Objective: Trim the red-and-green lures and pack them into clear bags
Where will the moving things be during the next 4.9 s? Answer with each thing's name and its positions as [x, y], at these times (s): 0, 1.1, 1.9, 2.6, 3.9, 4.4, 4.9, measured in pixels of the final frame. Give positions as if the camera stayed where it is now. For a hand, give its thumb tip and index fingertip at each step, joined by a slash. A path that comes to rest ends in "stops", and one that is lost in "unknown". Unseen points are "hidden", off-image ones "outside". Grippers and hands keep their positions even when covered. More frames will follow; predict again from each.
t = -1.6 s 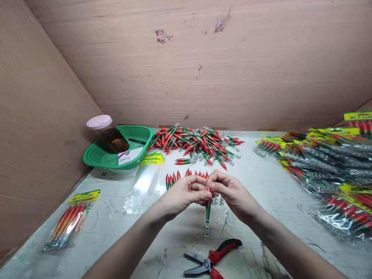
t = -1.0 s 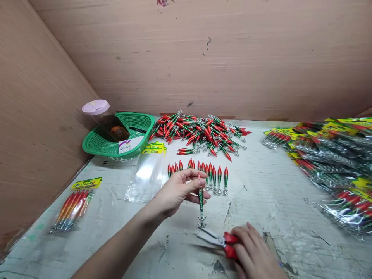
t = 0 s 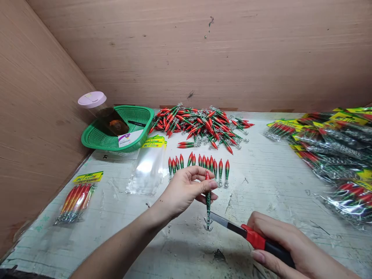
red-handled pliers: [250, 236] [248, 234] [245, 231] [249, 229] [218, 236] stops
red-and-green lure: [208, 198] [205, 199] [204, 198] [209, 195] [233, 172] [246, 178] [257, 185]
left hand: [221, 182]/[213, 178] [224, 190]/[206, 180] [224, 189]/[204, 182] [218, 187]/[211, 183] [239, 170]/[234, 163] [257, 172]/[249, 169] [279, 183]/[262, 174]
right hand: [253, 248]/[262, 256] [254, 247]/[258, 257] [249, 244]/[256, 253] [252, 241]/[259, 250] [219, 252]/[222, 231] [250, 192]/[243, 186] [261, 199]/[256, 206]

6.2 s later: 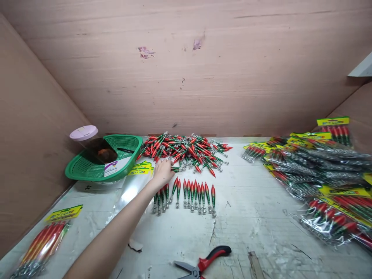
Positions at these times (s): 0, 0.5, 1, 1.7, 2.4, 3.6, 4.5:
red-and-green lure: [174, 168] [176, 158] [170, 153] [227, 201] [229, 202] [212, 195] hidden
red-and-green lure: hidden hidden hidden [213, 195] [152, 195] [155, 199] hidden
left hand: [176, 169]/[175, 165] [176, 160]/[175, 158] [173, 147]/[174, 149] [227, 190]/[218, 185] [164, 187]/[162, 178] [166, 208]/[167, 181] [179, 177]/[177, 165]

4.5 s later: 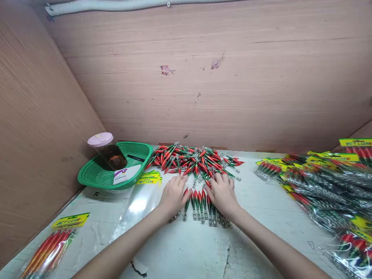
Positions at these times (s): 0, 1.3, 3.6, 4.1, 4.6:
red-and-green lure: hidden [185, 179] [236, 209] stops
red-and-green lure: hidden [226, 170] [241, 214] stops
left hand: [189, 191]/[187, 178] [185, 175]/[187, 171] unknown
right hand: [205, 188]/[208, 185] [219, 170]/[219, 174] unknown

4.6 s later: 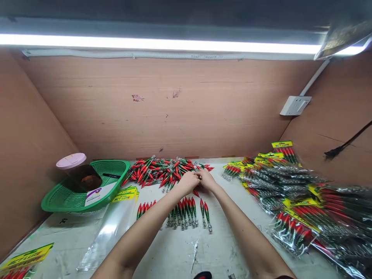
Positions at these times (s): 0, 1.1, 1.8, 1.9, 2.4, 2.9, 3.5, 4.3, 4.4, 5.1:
red-handled pliers: [201, 276] [201, 276] [201, 276] [201, 276] [201, 276] [201, 276] [201, 276] [201, 276] [201, 276] outside
red-and-green lure: hidden [194, 181] [196, 198] [188, 203] [189, 208] [200, 222] [211, 230] [225, 228] [216, 232] [182, 248]
red-and-green lure: hidden [205, 174] [222, 189] [226, 191] [231, 216] [235, 227] [238, 235] [215, 213] stops
left hand: [202, 186]/[203, 180] [201, 183]/[201, 175] [194, 204]/[195, 199] [184, 202]/[183, 196] [185, 198]/[182, 191] [198, 206]/[195, 199] [210, 212]/[207, 206] [230, 230]/[226, 220] [222, 233]/[218, 222] [184, 236]/[183, 232]

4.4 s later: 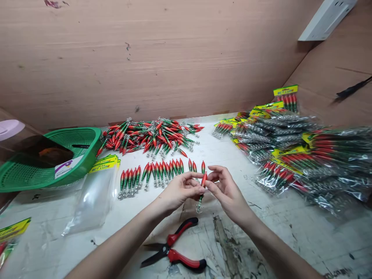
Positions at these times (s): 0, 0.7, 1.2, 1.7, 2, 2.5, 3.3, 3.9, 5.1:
red-handled pliers: [170, 249] [197, 237] [207, 252] [206, 249] [199, 244] [204, 232] [182, 243] stops
red-and-green lure: [202, 189] [163, 210] [173, 220] [174, 221] [173, 217] [170, 214] [198, 171] stops
red-and-green lure: hidden hidden hidden hidden hidden hidden hidden [184, 144] [213, 143]
left hand: [208, 191]/[205, 180] [163, 201]/[163, 196] [178, 213]/[170, 208] [181, 213]/[172, 209] [179, 210]/[172, 206] [173, 205]/[169, 202] [193, 157]/[191, 150] [161, 144]/[161, 144] [191, 144]/[190, 142]
right hand: [210, 181]/[210, 171] [210, 247]/[203, 244] [225, 272]/[218, 262] [227, 269]/[212, 258] [220, 258]/[211, 259] [218, 247]/[216, 248] [202, 220]/[203, 210] [177, 146]/[179, 141] [219, 136]/[217, 131]

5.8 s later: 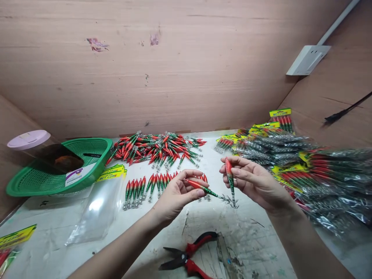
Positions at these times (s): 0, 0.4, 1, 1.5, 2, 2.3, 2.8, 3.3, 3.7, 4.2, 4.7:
red-handled pliers: [187, 257] [187, 257] [187, 255] [221, 248] [217, 255] [216, 253] [215, 239] [179, 258] [177, 255] stops
red-and-green lure: [230, 178] [223, 182] [208, 183] [208, 183] [208, 183] [208, 183] [208, 183] hidden hidden hidden hidden
red-and-green lure: [205, 189] [206, 197] [183, 202] [177, 217] [181, 224] [180, 222] [175, 216] [218, 186] [210, 183] stops
red-and-green lure: hidden hidden hidden hidden hidden hidden hidden hidden hidden [181, 155] [177, 165]
left hand: [205, 191]/[201, 176] [208, 188]/[209, 180] [184, 187]/[187, 192] [184, 203]/[183, 211] [190, 210]/[186, 217] [190, 210]/[187, 217] [183, 203]/[181, 210] [225, 177]/[218, 171] [196, 161]/[191, 156] [184, 155]/[180, 153] [178, 165]/[176, 166]
right hand: [232, 170]/[224, 161] [219, 174]/[216, 170] [204, 267]/[202, 264] outside/[229, 267] outside/[226, 277] outside/[226, 278] [224, 257]/[224, 264] outside/[186, 259] [203, 221]/[201, 213] [188, 152]/[189, 148] [186, 159]/[188, 154]

